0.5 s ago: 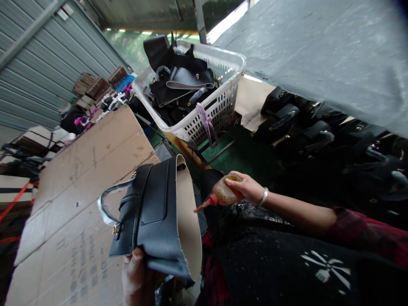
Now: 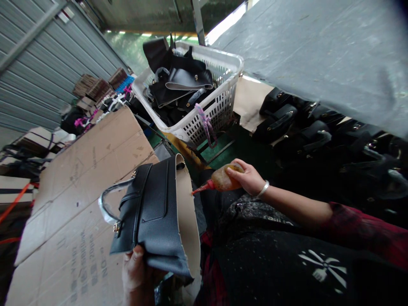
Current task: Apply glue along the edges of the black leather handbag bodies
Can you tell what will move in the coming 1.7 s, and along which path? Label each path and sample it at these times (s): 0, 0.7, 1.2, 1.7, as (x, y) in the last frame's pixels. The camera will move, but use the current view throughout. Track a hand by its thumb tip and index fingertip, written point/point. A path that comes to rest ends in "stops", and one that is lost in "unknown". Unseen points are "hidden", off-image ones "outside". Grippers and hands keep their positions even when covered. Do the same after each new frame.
glue squeeze bottle with red nozzle: (224, 178) (227, 199) (223, 181) (229, 205)
right hand: (225, 170)/(231, 170) (226, 187)/(232, 188) (222, 172)/(227, 174) (226, 195)/(231, 195)

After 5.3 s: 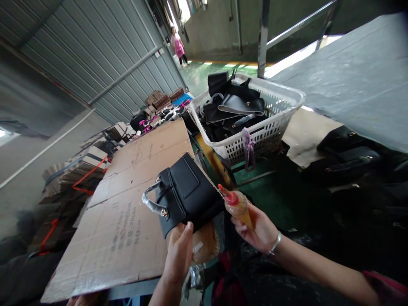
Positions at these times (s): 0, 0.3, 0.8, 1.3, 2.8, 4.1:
black leather handbag body: hidden (186, 191) (179, 178) (184, 187) (190, 187) (188, 186)
glue squeeze bottle with red nozzle: (238, 207) (233, 204) (260, 195) hidden (252, 190) (258, 205)
right hand: (239, 199)/(231, 199) (235, 195)/(227, 197) (264, 185)/(252, 184) unknown

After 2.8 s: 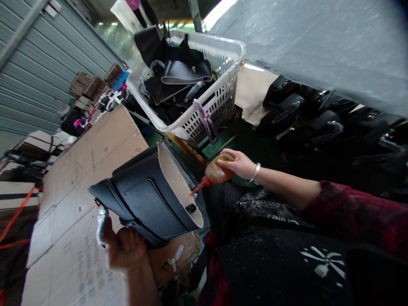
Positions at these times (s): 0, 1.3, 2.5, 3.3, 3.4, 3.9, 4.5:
glue squeeze bottle with red nozzle: (218, 170) (227, 183) (226, 184) (226, 183) (225, 180) (225, 179) (229, 183)
right hand: (216, 163)/(222, 162) (224, 174)/(228, 174) (227, 175)/(233, 173) (227, 175)/(233, 173) (227, 174)/(232, 171) (226, 172)/(232, 170) (231, 175)/(236, 173)

